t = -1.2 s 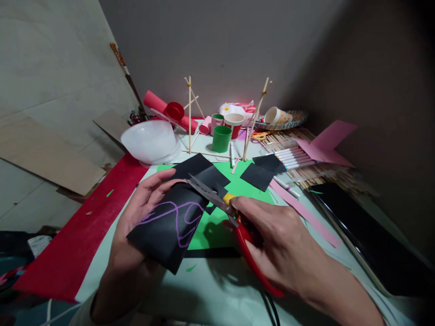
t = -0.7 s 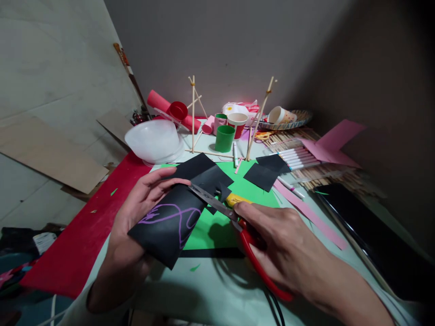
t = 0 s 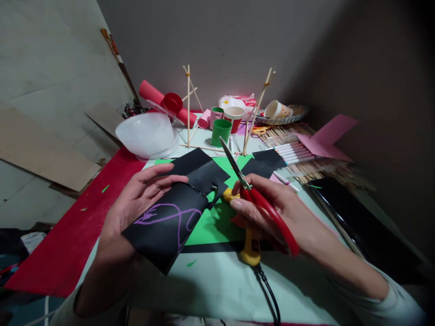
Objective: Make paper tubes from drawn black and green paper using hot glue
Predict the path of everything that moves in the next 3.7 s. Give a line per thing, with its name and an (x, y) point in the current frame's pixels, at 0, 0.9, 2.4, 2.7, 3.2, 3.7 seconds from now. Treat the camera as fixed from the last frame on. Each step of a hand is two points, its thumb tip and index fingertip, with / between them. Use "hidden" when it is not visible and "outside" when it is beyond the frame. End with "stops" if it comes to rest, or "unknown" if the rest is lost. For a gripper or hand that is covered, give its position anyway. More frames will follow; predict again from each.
black paper tube with purple drawing: (166, 226) (156, 231) (166, 232) (169, 234) (172, 227) (172, 229)
red-handled scissors: (253, 195) (237, 227) (233, 228) stops
left hand: (163, 207)/(166, 172) (162, 187)/(159, 164) (167, 199)/(172, 166) (178, 198)/(175, 167) (180, 204)/(175, 167) (180, 200)/(173, 167)
right hand: (226, 203)/(242, 205) (218, 237)/(232, 225) (215, 237)/(225, 222) (216, 235)/(232, 226) (226, 230)/(243, 236) (234, 226)/(235, 234)

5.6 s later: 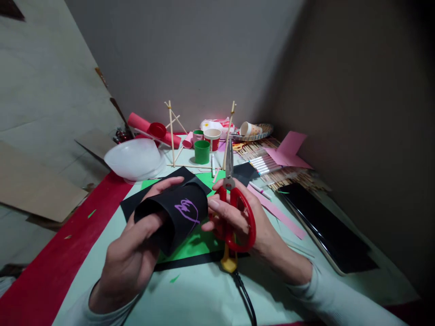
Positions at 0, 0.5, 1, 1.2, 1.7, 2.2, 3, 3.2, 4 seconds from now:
black paper tube with purple drawing: (173, 215) (152, 224) (155, 236) (157, 240) (154, 236) (152, 235) (145, 239) (146, 240) (152, 244)
red-handled scissors: (230, 199) (220, 216) (216, 220) (215, 220) (217, 223) (218, 224) (226, 212) (228, 216) (214, 229)
left hand: (166, 205)/(176, 182) (157, 223)/(146, 177) unknown
right hand: (205, 200)/(216, 191) (208, 220)/(212, 208) (203, 227)/(207, 211) (204, 226)/(208, 213) (203, 227)/(214, 225) (217, 226)/(222, 231) (204, 218)/(223, 222) (198, 232)/(224, 221) (192, 244)/(203, 225)

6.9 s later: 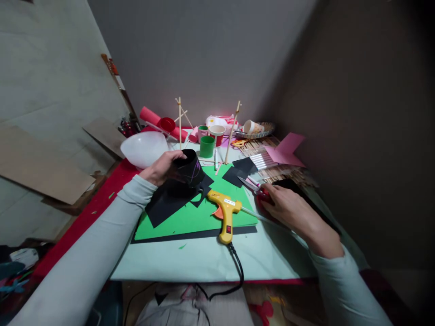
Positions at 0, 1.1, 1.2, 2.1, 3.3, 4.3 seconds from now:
black paper tube with purple drawing: (186, 171) (222, 155) (229, 151) (234, 150) (206, 143) (230, 148)
red-handled scissors: (258, 189) (269, 205) stops
green paper tube: (207, 147) (207, 147) (207, 147) (199, 139) (193, 142) (208, 131)
left hand: (192, 151)/(193, 158) (208, 144)/(205, 154) (205, 143)/(203, 145) (195, 138)/(196, 140) (192, 138)/(195, 135) (229, 153)/(225, 150)
right hand: (264, 199)/(263, 197) (231, 158)/(227, 159) (237, 154)/(235, 155) (244, 153)/(240, 153) (226, 144)/(217, 135) (234, 168)/(242, 141)

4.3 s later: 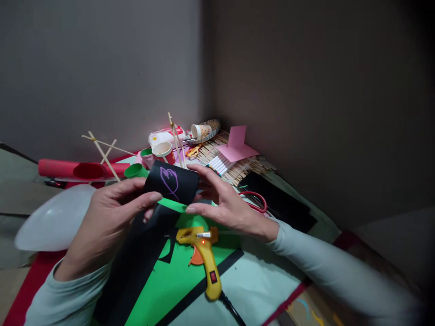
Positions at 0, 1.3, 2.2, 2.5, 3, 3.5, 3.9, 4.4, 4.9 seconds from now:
black paper tube with purple drawing: (171, 184) (178, 193) (162, 190) (162, 186) (174, 182) (168, 192) (180, 192) (178, 199) (188, 210)
left hand: (169, 195)/(164, 191) (155, 202)/(158, 199) (149, 195)/(142, 191) (153, 194)/(142, 185) (160, 197)/(155, 201) (157, 187)/(135, 196) (169, 198)/(168, 189) (176, 216)/(171, 222) (187, 225)/(190, 221)
right hand: (183, 212)/(183, 167) (203, 188)/(174, 211) (185, 217)/(176, 210) (192, 197)/(203, 187) (193, 194)/(203, 196) (203, 180)/(205, 176) (183, 218)/(186, 177) (187, 228)/(179, 184) (180, 244)/(177, 182)

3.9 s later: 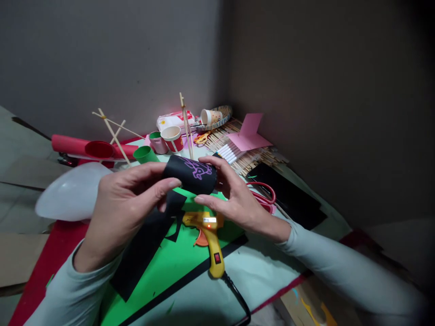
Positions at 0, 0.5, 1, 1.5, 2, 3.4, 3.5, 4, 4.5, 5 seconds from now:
black paper tube with purple drawing: (191, 175) (189, 182) (198, 193) (202, 193) (193, 209) (163, 157) stops
left hand: (180, 179)/(179, 171) (187, 198)/(182, 203) (198, 207)/(200, 205) (166, 172)/(175, 172) (180, 185)/(188, 190) (122, 156)/(130, 160) (122, 156)/(130, 160) (122, 159)/(129, 159) (154, 233)/(149, 210) (155, 249)/(151, 218)
right hand: (193, 201)/(197, 161) (197, 211)/(189, 168) (187, 225)/(187, 165) (187, 226)/(189, 163) (189, 240)/(184, 175) (168, 165)/(166, 159) (169, 161)/(164, 155) (212, 179)/(210, 181) (229, 223)/(229, 227) (224, 223)/(221, 224)

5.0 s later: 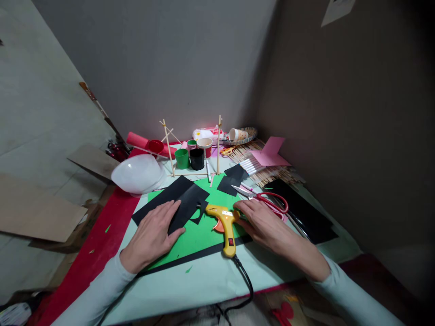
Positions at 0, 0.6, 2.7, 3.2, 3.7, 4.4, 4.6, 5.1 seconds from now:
black paper sheet: (173, 201) (165, 199) hidden hidden (151, 176) (172, 199) (170, 207) (155, 206)
green paper strip: hidden hidden (182, 193) (172, 192) (251, 150) (243, 198) (239, 196) (208, 203)
left hand: (181, 226)/(180, 202) (163, 218)/(175, 210) unknown
right hand: (239, 218)/(237, 218) (232, 205)/(224, 201) (161, 243)/(158, 228) (171, 206)/(171, 196) (255, 140)/(249, 138) (239, 172)/(235, 172) (237, 175)/(235, 171) (210, 182)/(210, 178)

